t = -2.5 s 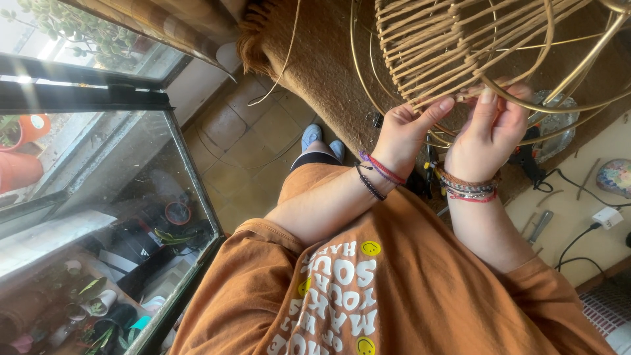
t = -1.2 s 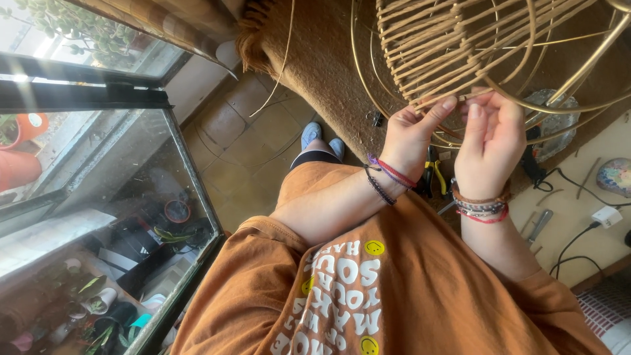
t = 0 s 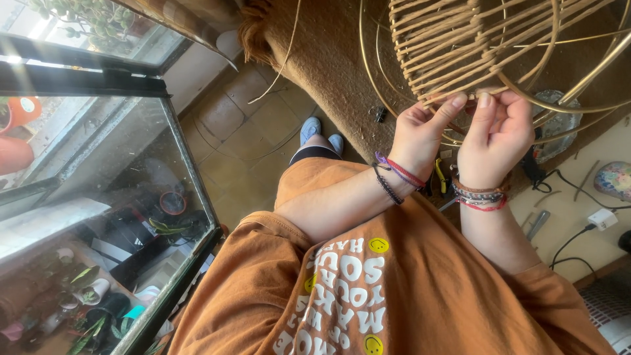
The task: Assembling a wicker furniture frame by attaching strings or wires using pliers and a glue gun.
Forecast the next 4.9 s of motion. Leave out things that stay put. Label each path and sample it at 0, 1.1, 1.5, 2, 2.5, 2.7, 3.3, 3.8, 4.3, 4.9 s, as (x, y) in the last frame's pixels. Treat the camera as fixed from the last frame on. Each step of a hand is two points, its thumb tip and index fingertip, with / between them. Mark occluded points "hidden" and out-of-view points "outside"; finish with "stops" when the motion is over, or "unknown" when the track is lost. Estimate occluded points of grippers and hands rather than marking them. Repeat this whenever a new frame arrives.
tan wicker cord: (473, 94) (468, 96) (465, 99) (463, 98) (457, 98) (455, 99) (460, 91) (451, 95) (416, 118) (402, 144)
left hand: (461, 101)/(464, 91) (449, 108)/(459, 99) (445, 108)/(450, 90) (412, 94)/(460, 78) (418, 109)/(414, 95) (413, 116)/(414, 102) (457, 113)/(457, 96) (431, 106)/(434, 105) (414, 147)/(414, 141) (400, 130)/(412, 142)
right hand: (487, 96)/(488, 91) (483, 94)/(482, 97) (482, 95)/(480, 96) (482, 94)/(480, 97) (482, 96)/(477, 99) (481, 97)/(479, 101) (466, 84)/(463, 78) (458, 85)/(448, 102) (460, 178)/(453, 162) (385, 167)/(377, 180)

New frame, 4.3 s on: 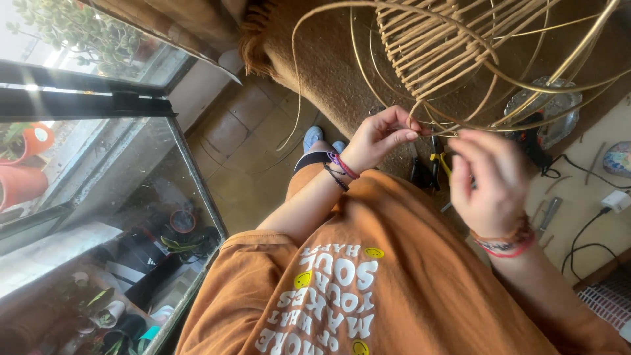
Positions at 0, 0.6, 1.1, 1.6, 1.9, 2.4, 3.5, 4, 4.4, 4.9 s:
tan wicker cord: (414, 111) (403, 138) (399, 132) (392, 128) (397, 127) (404, 129) (411, 121) (407, 127) (407, 127) (410, 122)
yellow and black pliers: (438, 161) (438, 161) (438, 161) (435, 155) (435, 152) (449, 170) (426, 151) (434, 151) stops
left hand: (414, 135)/(415, 130) (399, 120)/(413, 132) (408, 142)/(407, 141) (411, 138)/(405, 146) (413, 138)/(405, 144) (417, 142)/(405, 150) (412, 132)/(398, 139) (363, 122)/(347, 137) (358, 127)/(360, 124) (412, 132)/(408, 136)
right hand: (462, 155)/(454, 142) (388, 159)/(382, 172) (378, 160)/(372, 166) (429, 183)/(449, 161) (435, 172)/(446, 161) (458, 181)/(451, 158) (432, 158)/(425, 145) (443, 161)/(436, 156) (442, 160)/(433, 149) (439, 159)/(431, 134)

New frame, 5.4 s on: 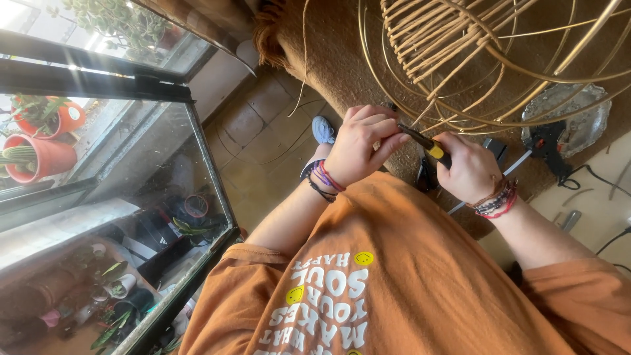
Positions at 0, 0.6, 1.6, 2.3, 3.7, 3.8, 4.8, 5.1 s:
left hand: (406, 137)/(395, 140) (407, 138)/(399, 144) (400, 138)/(406, 139) (399, 140)/(396, 142) (406, 142)/(401, 140) (406, 143)/(403, 138) (409, 146)/(397, 155) (411, 147)/(400, 155)
right hand: (443, 156)/(432, 144) (441, 157)/(431, 137) (442, 158)/(435, 140) (444, 164)/(435, 137) (442, 165)/(433, 144) (440, 165)/(431, 141) (440, 175)/(437, 150) (444, 180)/(441, 147)

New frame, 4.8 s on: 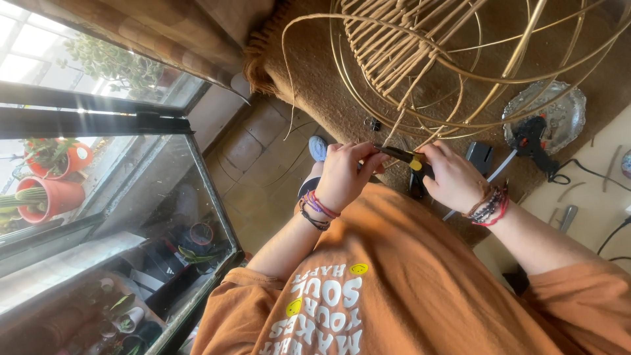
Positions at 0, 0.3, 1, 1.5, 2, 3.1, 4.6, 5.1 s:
tan wicker cord: (390, 134) (392, 134) (393, 136) (394, 144) (390, 143) (407, 139) (390, 139) (392, 134)
yellow and black pliers: (415, 164) (418, 166) (435, 166) (440, 165) stops
black staple gun: (479, 158) (479, 158) (479, 158) (479, 158) (479, 158) (479, 165) (447, 189) (416, 166)
left hand: (388, 154)/(379, 163) (390, 155)/(382, 163) (388, 159)/(402, 158) (392, 165)/(393, 171) (386, 159)/(382, 167) (407, 165)/(410, 175) (382, 160)/(379, 161) (380, 159)/(379, 160)
right hand: (427, 179)/(421, 156) (430, 184)/(424, 153) (425, 181)/(447, 176) (398, 156)/(398, 147) (389, 173)/(390, 176) (452, 194)/(477, 180) (440, 199)/(438, 169) (412, 177)/(411, 160)

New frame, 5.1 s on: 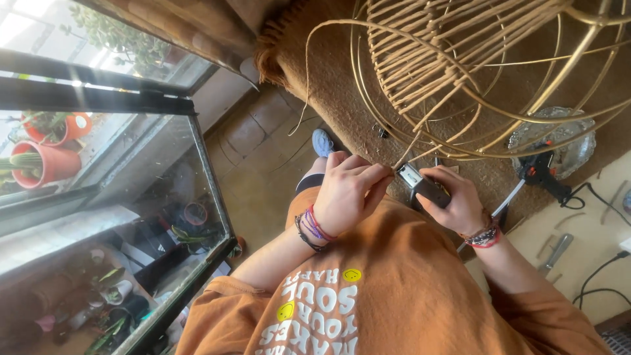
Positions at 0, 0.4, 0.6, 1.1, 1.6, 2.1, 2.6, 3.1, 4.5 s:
black staple gun: (423, 184) (424, 183) (424, 183) (421, 184) (422, 185) (464, 193) (473, 194) (470, 192) hidden
left hand: (390, 178)/(388, 178) (389, 176)/(385, 176) (388, 175)/(384, 176) (388, 173)/(385, 175) (394, 175)/(389, 179) (393, 168)/(404, 169) (397, 169)/(407, 172) (388, 162)/(398, 171) (396, 172)/(402, 162)
right hand: (417, 193)/(418, 176) (416, 191)/(419, 173) (416, 190)/(419, 172) (423, 191)/(426, 184) (414, 199)/(426, 172) (454, 201)/(471, 187) (462, 214)/(492, 207) (458, 216)/(488, 201) (453, 163)/(448, 168)

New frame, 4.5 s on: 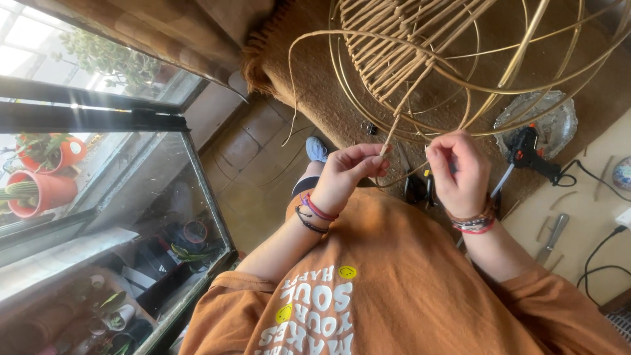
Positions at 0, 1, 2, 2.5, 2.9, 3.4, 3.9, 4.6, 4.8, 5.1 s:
tan wicker cord: (387, 141) (386, 143) (385, 138) (385, 137) (383, 140) (388, 140) (387, 139) (389, 135) (394, 137) (406, 151)
black staple gun: hidden (490, 180) (402, 163) (401, 162) (421, 173) (471, 177) stops
left hand: (382, 159)/(387, 148) (379, 159)/(378, 164) (373, 160)/(372, 160) (372, 158)/(371, 159) (375, 159)/(377, 156) (385, 159)/(388, 146) (384, 159)/(378, 146) (384, 153)/(376, 148) (390, 152)/(383, 149) (406, 156)/(398, 154)
right hand: (434, 143)/(430, 149) (472, 212)/(463, 195) (406, 174)/(408, 158) (402, 172)/(411, 166) (419, 185)/(429, 162) (458, 192)/(487, 191) (454, 203)/(481, 187) (449, 198)/(450, 202) (443, 208)/(445, 209) (408, 177)/(416, 164)

